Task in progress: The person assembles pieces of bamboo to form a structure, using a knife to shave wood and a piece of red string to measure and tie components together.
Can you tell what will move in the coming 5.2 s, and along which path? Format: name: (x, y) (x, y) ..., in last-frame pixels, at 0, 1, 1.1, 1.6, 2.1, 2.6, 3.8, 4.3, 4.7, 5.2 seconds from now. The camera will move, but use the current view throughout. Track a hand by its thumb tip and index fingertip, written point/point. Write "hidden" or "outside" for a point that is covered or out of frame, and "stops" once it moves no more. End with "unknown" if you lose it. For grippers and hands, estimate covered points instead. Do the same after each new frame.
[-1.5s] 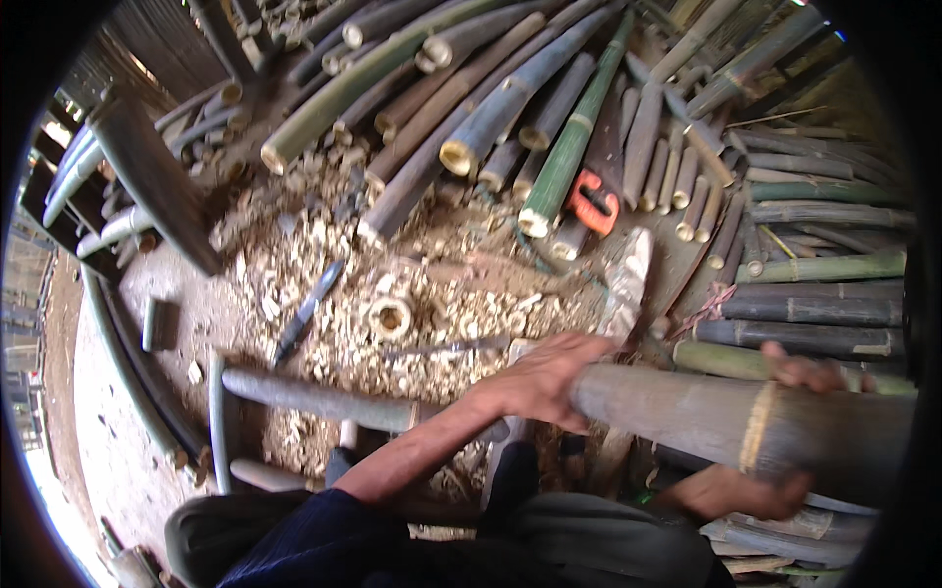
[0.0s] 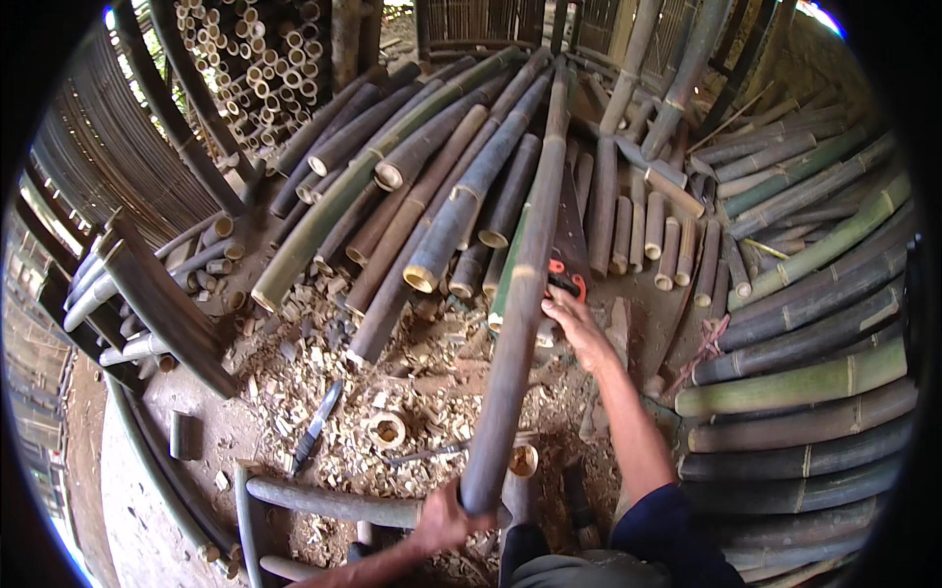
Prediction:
curved carving knife with black handle: (578, 500) (553, 467) (546, 463) (534, 440) (536, 457) (538, 472) (575, 493) (569, 511) (525, 492) (500, 491)
left hand: (493, 516)/(466, 482) (583, 524)/(625, 476) (574, 516)/(613, 468) (578, 453)/(603, 400) (551, 436)/(521, 389) (592, 478)/(586, 409) (583, 498)/(592, 443) (571, 516)/(591, 475) (514, 550)/(504, 496) (470, 521)/(465, 503)
right hand: (548, 304)/(544, 293) (574, 500)/(575, 481) (572, 492)/(574, 472) (586, 444)/(585, 428) (545, 432)/(542, 424) (602, 475)/(587, 463) (576, 500)/(569, 479) (561, 513)/(555, 491) (542, 489)/(522, 491) (520, 484)/(498, 493)

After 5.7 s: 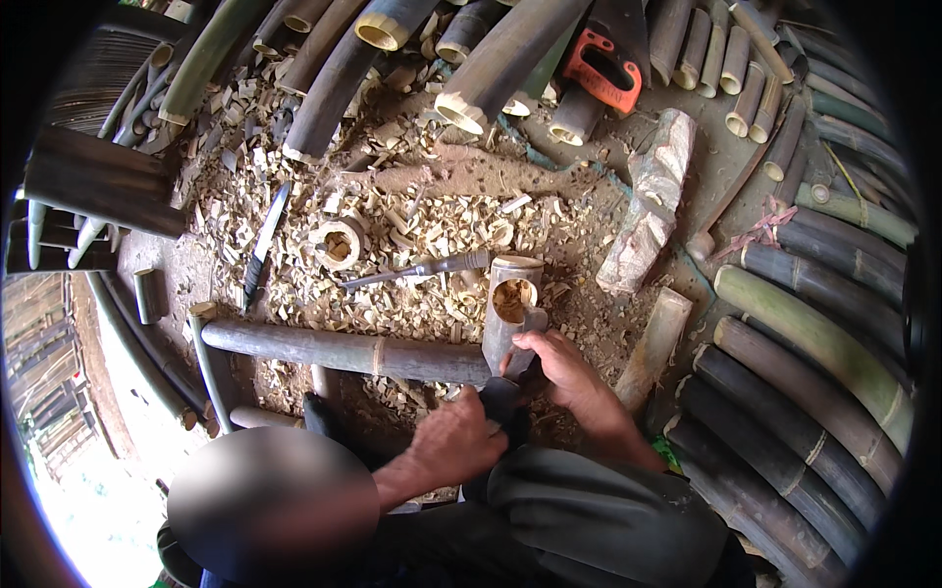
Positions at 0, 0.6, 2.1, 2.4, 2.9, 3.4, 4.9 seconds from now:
curved carving knife with black handle: (508, 375) (467, 345) (500, 372) (478, 320) (529, 366) (540, 296) (543, 372)
left hand: (499, 433)/(467, 409) (446, 389)/(422, 374) (483, 415)/(467, 392) (442, 340)/(437, 320) (515, 449)/(515, 427) (587, 336)/(648, 292) (542, 386)/(600, 346)
right hand: (520, 334)/(505, 353) (476, 312)/(471, 324) (496, 343)/(495, 355) (505, 304)/(482, 304) (513, 374)/(497, 377) (586, 312)/(589, 299) (537, 369)/(527, 332)

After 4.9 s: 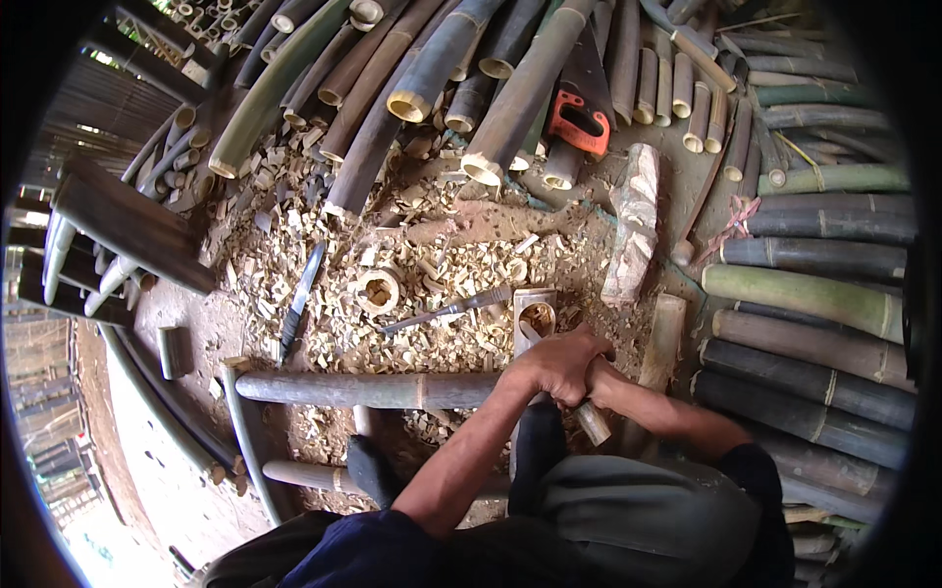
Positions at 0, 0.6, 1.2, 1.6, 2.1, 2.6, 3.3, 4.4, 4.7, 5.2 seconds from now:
long gray-brown bamboo pole: (533, 81) (533, 81) (533, 81) (533, 81) (533, 81) (533, 81) (533, 81) (533, 81) (533, 81) (553, 39)
curved carving knife with black handle: (567, 382) (560, 338) (559, 344) (532, 391) (479, 317) (501, 374) (569, 358) (553, 305) (598, 260) (591, 363)
left hand: (569, 390)/(612, 348) (617, 333)/(606, 255) (609, 371)/(617, 287) (490, 452)/(480, 404) (434, 340)/(430, 326) (492, 417)/(474, 398) (587, 429)/(612, 400) (603, 327)/(632, 262) (587, 303)/(571, 240) (509, 167)/(452, 140)
right hand: (561, 383)/(546, 352) (599, 330)/(586, 312) (581, 369)/(573, 347) (542, 375)/(524, 381) (509, 317)/(486, 329) (505, 348)/(501, 359) (552, 376)/(548, 366) (592, 303)/(600, 288) (566, 284)/(567, 285) (584, 380)/(602, 362)

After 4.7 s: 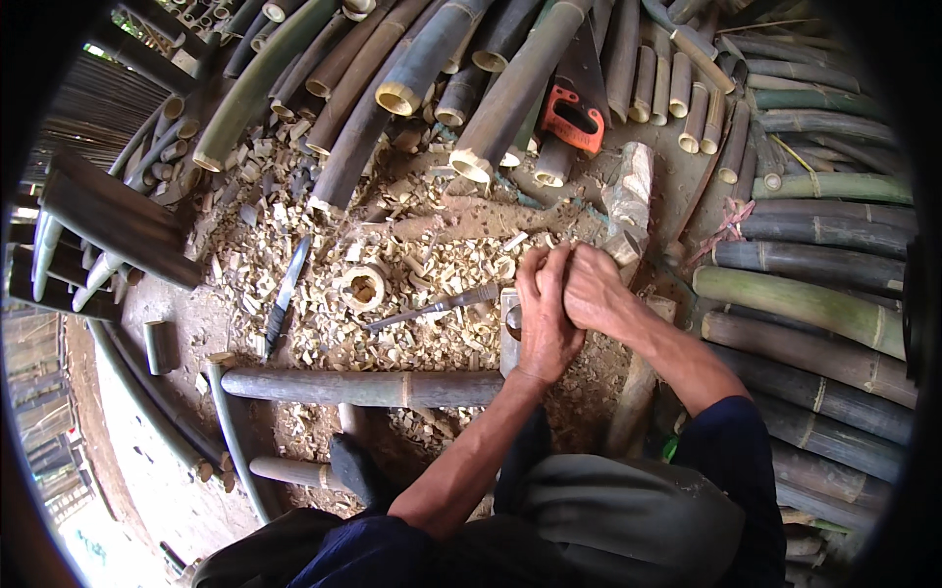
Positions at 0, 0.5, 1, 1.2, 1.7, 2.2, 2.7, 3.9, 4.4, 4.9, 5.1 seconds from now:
long gray-brown bamboo pole: (523, 81) (552, 37) (587, 114) (588, 123) (624, 109) (714, 102) (725, 184) (801, 417) (800, 440) (769, 470) (780, 471)
curved carving knife with black handle: (589, 265) (580, 366) (584, 389) stops
left hand: (576, 307)/(562, 243) (500, 167)/(443, 138) (516, 312)/(507, 308) (529, 413)/(499, 390) (540, 418)/(498, 367) (539, 345)/(528, 281) (519, 339)/(533, 285) (753, 442)/(779, 331) (728, 457)/(777, 341) (711, 484)/(764, 382) (712, 482)/(764, 375)
right hand: (555, 287)/(556, 287) (571, 382)/(590, 364) (583, 179)/(548, 185) (548, 150)/(541, 159) (563, 179)/(578, 160) (641, 194)/(696, 146) (617, 297)/(710, 229) unknown

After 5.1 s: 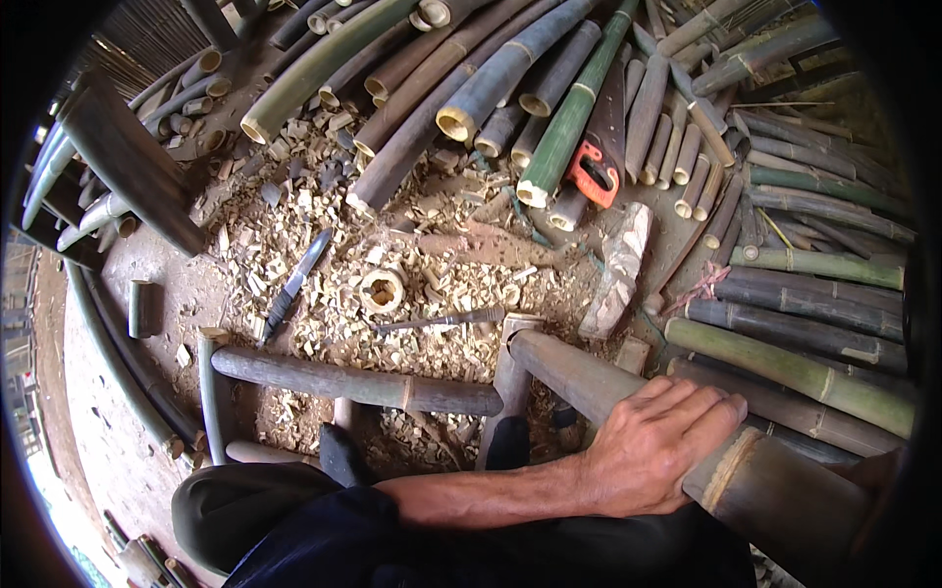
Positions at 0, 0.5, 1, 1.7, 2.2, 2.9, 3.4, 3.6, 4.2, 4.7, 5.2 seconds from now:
long gray-brown bamboo pole: (739, 473) (736, 467) (723, 451) (882, 357) (899, 292) (892, 379) (714, 443) (711, 460) (788, 458) (750, 209) (646, 174)
left hand: (689, 481)/(732, 404) (690, 480)/(722, 398) (680, 475)/(728, 400) (702, 484)/(759, 347) (692, 468)/(719, 399) (755, 474)/(786, 370) (641, 458)/(685, 388) (648, 460)/(677, 393) (724, 485)/(749, 413) (672, 463)/(676, 425) (621, 397)/(599, 375)

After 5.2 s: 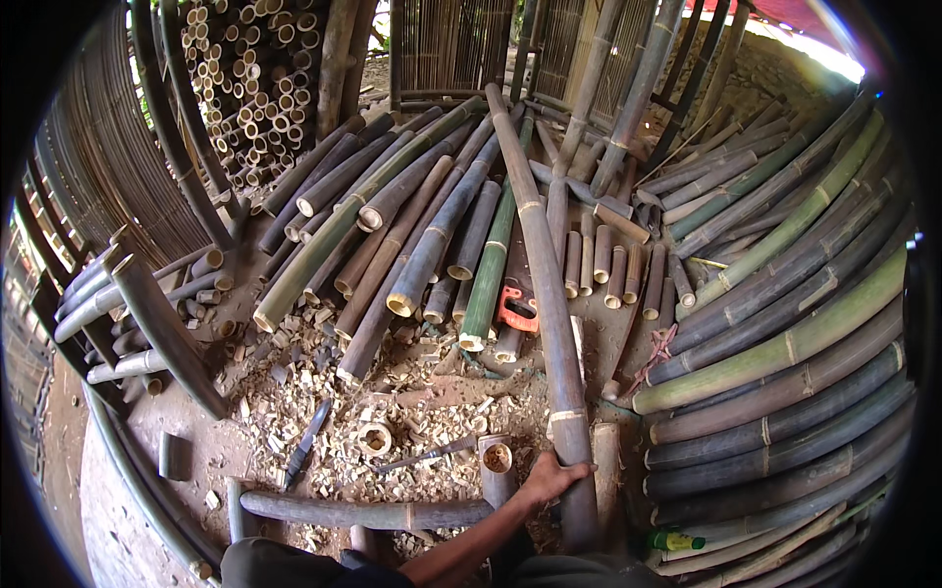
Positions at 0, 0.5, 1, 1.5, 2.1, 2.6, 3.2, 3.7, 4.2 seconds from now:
long gray-brown bamboo pole: (548, 287) (516, 299) (386, 244) (393, 243) (341, 333) stops
curved carving knife with black handle: (551, 495) (555, 501) (559, 506) (550, 493) (558, 495) (523, 465) (520, 451) (528, 401) (532, 483)
dark purple bamboo pole with tapered end: (387, 294) (387, 294) (387, 294) (387, 294) (373, 326) stops
left hand: (590, 465)/(573, 459) (545, 408)/(515, 382) (340, 377)/(316, 344) (326, 367)/(314, 336) (372, 368)/(367, 368) (559, 500)/(593, 447) (544, 443)/(554, 393) (515, 432)/(482, 392) (558, 487)/(562, 424)
right hand: (549, 523)/(570, 496) (532, 524)/(545, 495) (524, 480)/(538, 463) (552, 515)/(562, 487) (558, 504)/(557, 497) (541, 483)/(538, 476) (554, 437)/(553, 421) (513, 429)/(514, 425) (565, 493)/(549, 482)

